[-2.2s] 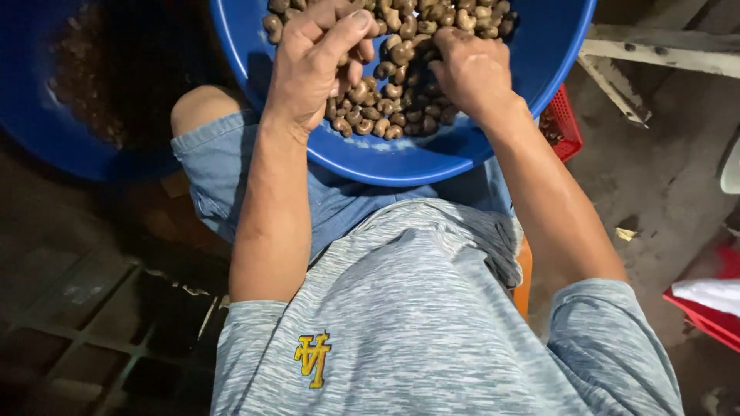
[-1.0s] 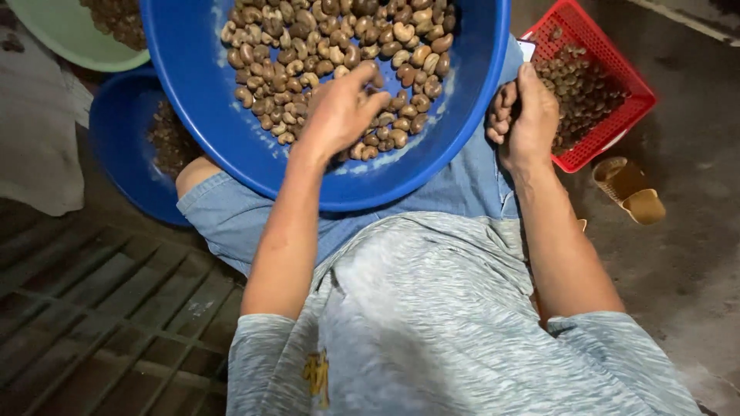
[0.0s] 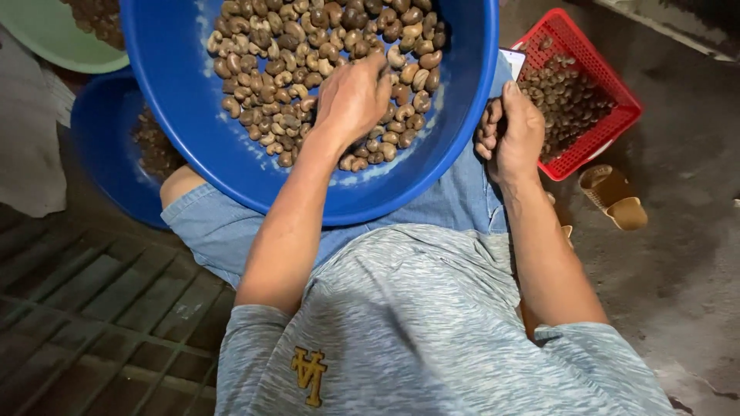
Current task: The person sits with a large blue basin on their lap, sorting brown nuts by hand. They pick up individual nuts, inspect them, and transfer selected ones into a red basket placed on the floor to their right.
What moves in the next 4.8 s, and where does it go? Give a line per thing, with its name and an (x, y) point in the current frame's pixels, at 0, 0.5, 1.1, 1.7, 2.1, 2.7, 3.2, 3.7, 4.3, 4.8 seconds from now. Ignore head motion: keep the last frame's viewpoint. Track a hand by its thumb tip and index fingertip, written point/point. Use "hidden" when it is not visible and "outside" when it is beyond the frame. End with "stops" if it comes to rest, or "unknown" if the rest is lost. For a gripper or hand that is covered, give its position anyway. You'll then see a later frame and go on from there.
handful of brown cashew nuts: hidden hidden (318, 94) (221, 111) (222, 112) (230, 114) (246, 115) (244, 113) hidden hidden
left hand: (378, 79)/(382, 87) (391, 59)/(388, 29) (329, 66)/(331, 57) (208, 87)/(226, 90) (209, 88)/(227, 98) (222, 88)/(233, 94) (233, 81)/(242, 77) (225, 68)/(242, 90) (324, 66)/(313, 58) (307, 82)/(305, 73)
right hand: (517, 84)/(498, 119) (515, 85)/(498, 119) (516, 81)/(508, 115) (376, 58)/(377, 49) (362, 71)/(361, 45) (373, 108)/(376, 82) (335, 72)/(348, 67) (302, 10)/(321, 39) (366, 51)/(374, 81) (377, 71)/(358, 11)

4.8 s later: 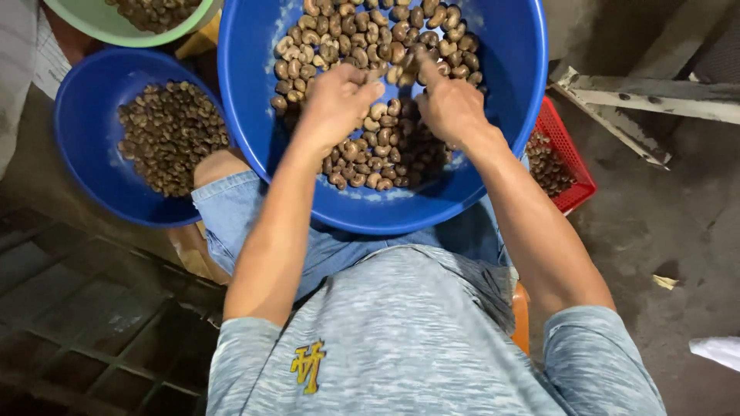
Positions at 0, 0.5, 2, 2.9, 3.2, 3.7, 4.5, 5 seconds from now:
handful of brown cashew nuts: hidden (303, 107) (364, 140) (582, 167) (552, 200) hidden hidden hidden
left hand: (376, 91)/(370, 84) (311, 74)/(314, 69) (365, 146)/(376, 122) (351, 158)/(365, 157) (343, 162)/(359, 159) (339, 163)/(355, 159) (321, 114)/(330, 104) (343, 113)/(346, 106)
right hand: (428, 99)/(424, 46) (416, 87)/(411, 79) (367, 99)/(359, 124) (618, 146)/(590, 145) (576, 186)/(563, 188) (551, 177)/(546, 183) (441, 156)/(440, 142) (437, 151)/(436, 145)

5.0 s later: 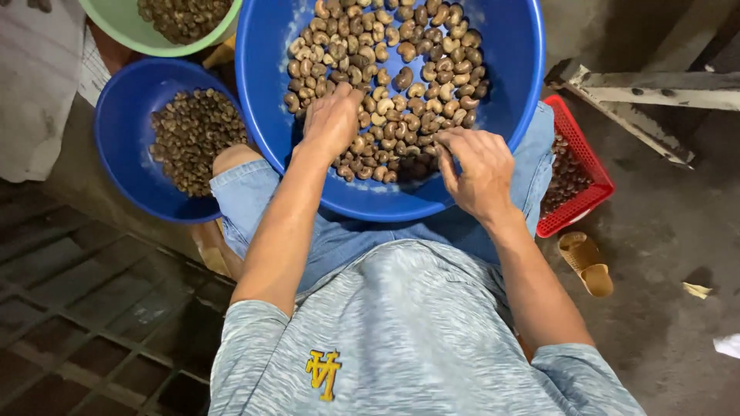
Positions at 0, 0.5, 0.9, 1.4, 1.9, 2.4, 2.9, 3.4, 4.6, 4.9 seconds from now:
handful of brown cashew nuts: hidden (307, 76) (304, 74) (299, 71) (294, 68) (275, 62) (251, 55) (259, 57) (271, 54) (274, 55)
left hand: (352, 112)/(355, 106) (330, 83)/(322, 59) (331, 67)/(330, 79) (332, 94)/(330, 92) (284, 25)/(300, 44) (337, 60)/(326, 31) (233, 26)/(256, 41) (239, 20)/(256, 21) (288, 43)/(295, 37) (290, 43)/(298, 39)
right hand: (436, 144)/(436, 138) (428, 147)/(428, 132) (380, 100)/(381, 87) (385, 104)/(386, 76) (387, 101)/(392, 81) (379, 70)/(376, 53) (375, 53)/(366, 30) (328, 72)/(332, 58) (335, 105)/(337, 89) (327, 111)/(305, 75)

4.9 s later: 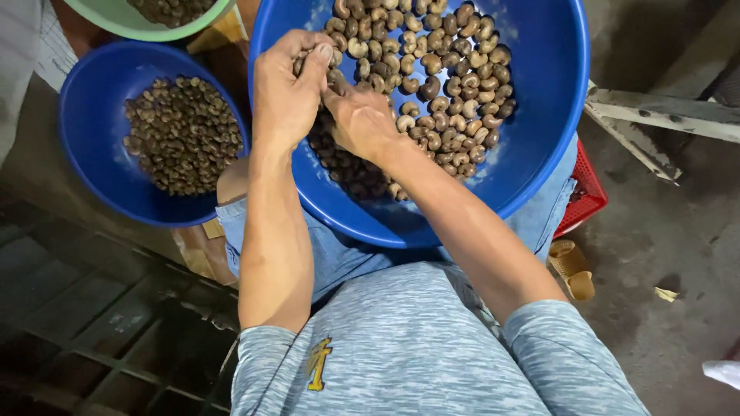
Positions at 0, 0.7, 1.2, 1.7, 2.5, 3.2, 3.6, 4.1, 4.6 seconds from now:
handful of brown cashew nuts: (304, 64) (315, 71) (316, 66) (319, 63) hidden hidden (384, 52) (371, 39) hidden
left hand: (324, 51)/(332, 46) (332, 65)/(339, 57) (336, 60)/(338, 49) (341, 60)/(346, 50) (373, 6)/(364, 17) (389, 3)/outside (370, 17)/(382, 29) outside (410, 20)/(393, 13)
right hand: (344, 120)/(321, 79) outside/(450, 38) (406, 16)/outside (374, 6)/outside (426, 159)/(437, 137) (428, 157)/(428, 129) (445, 140)/(432, 118) (441, 144)/(431, 123) (455, 108)/(462, 96)

